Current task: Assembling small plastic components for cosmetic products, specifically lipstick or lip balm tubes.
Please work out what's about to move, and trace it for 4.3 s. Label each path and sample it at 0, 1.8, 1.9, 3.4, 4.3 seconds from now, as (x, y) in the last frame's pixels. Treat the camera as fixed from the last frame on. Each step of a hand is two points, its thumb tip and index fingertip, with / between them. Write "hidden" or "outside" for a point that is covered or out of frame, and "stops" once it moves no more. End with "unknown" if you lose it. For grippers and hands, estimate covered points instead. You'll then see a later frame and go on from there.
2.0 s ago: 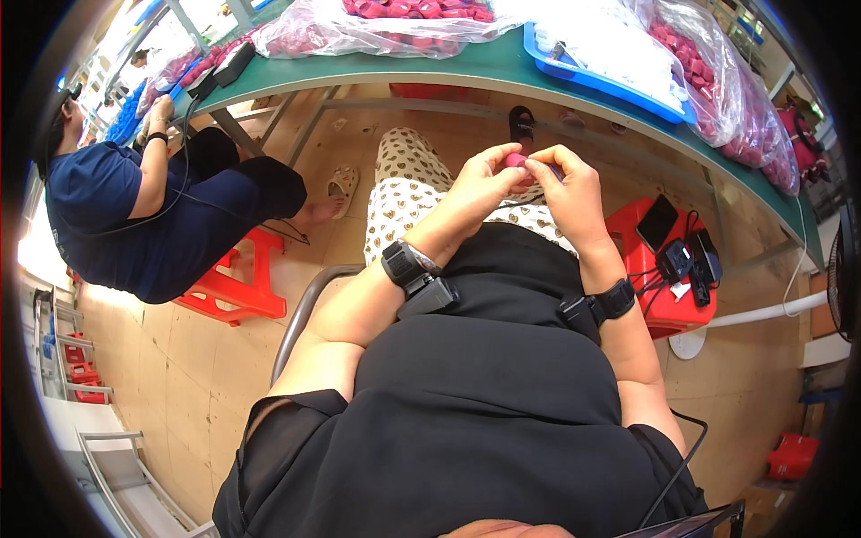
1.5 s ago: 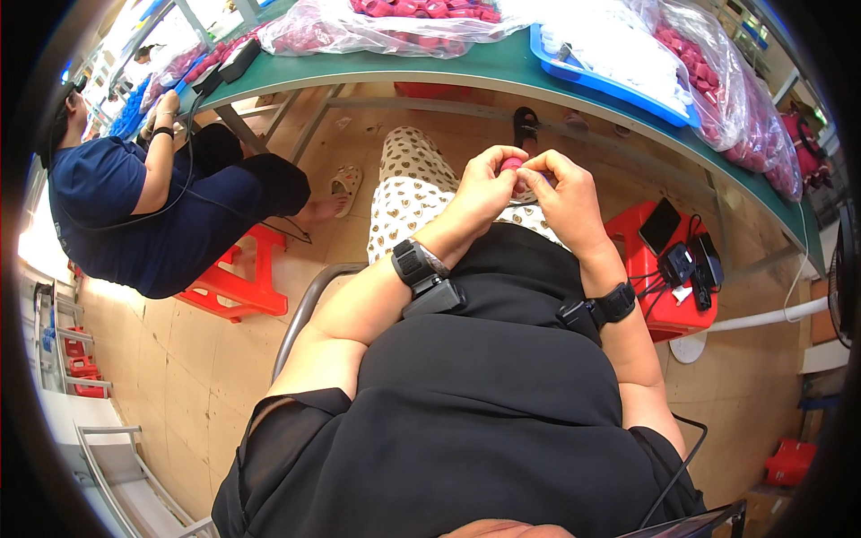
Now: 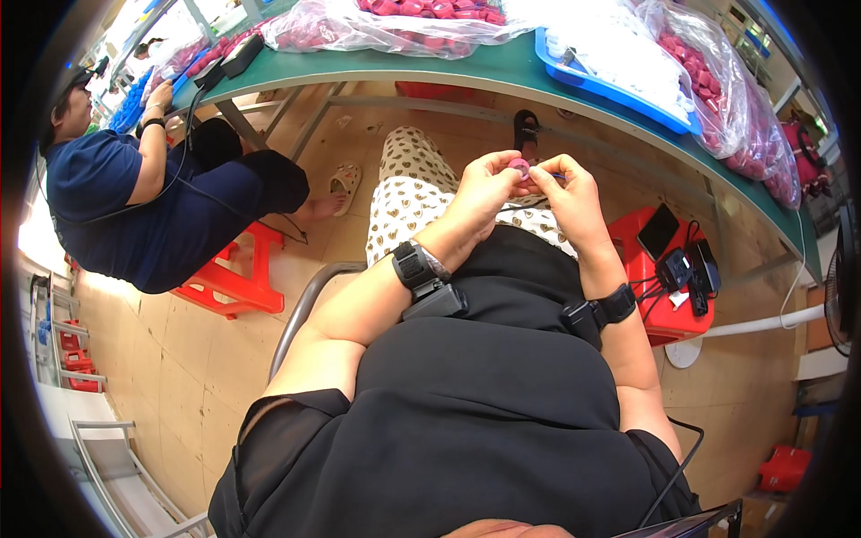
red plastic cap: (518, 168) (535, 172) (535, 172) hidden hidden
large clear plastic bag of red caps: (410, 24) (410, 24) (410, 24) hidden outside
left hand: (522, 167)/(523, 156) (527, 168)/(537, 166) (526, 168)/(537, 166) (370, 13)/(364, 23) outside
right hand: (533, 170)/(535, 174) (554, 158)/(552, 163) (554, 158)/(553, 163) (557, 49)/(560, 70) (614, 105)/(607, 114)

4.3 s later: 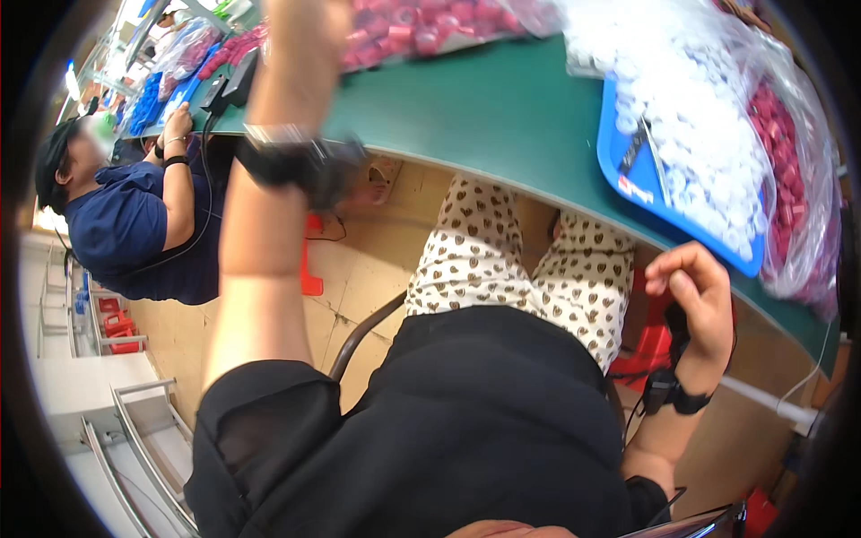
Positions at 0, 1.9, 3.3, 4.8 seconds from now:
large clear plastic bag of red caps: (430, 27) (404, 17) (427, 21) (401, 41)
left hand: outside outside (519, 151)/(528, 91) (521, 144)/(526, 102)
right hand: (673, 275)/(663, 270) (652, 311)/(650, 294) (638, 297)/(639, 284) (636, 314)/(639, 300)

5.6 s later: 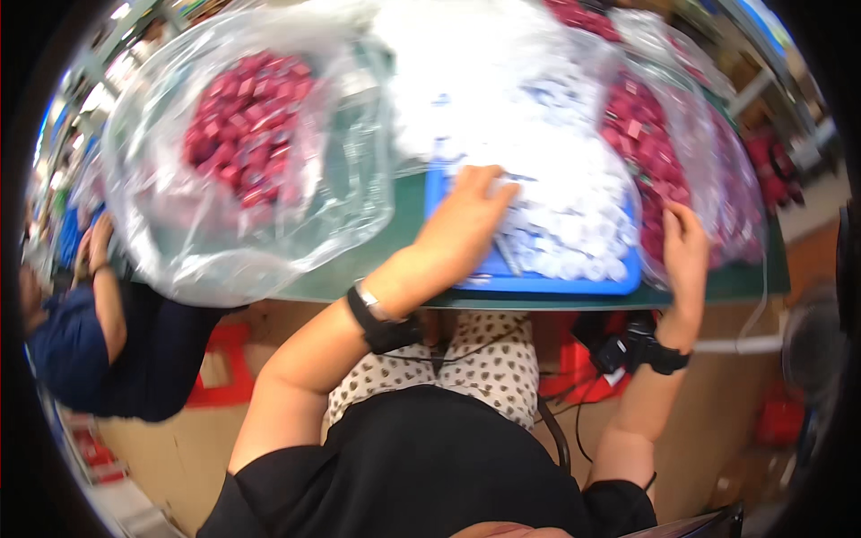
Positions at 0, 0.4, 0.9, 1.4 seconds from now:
red plastic cap: hidden hidden (681, 218) (551, 286)
left hand: (492, 214)/(514, 186) (505, 211)/(505, 195) (502, 195)/(501, 179) (515, 245)/(529, 233)
right hand: (670, 213)/(673, 206) (670, 206)/(682, 194) (689, 205)/(684, 187) (559, 251)/(546, 265)

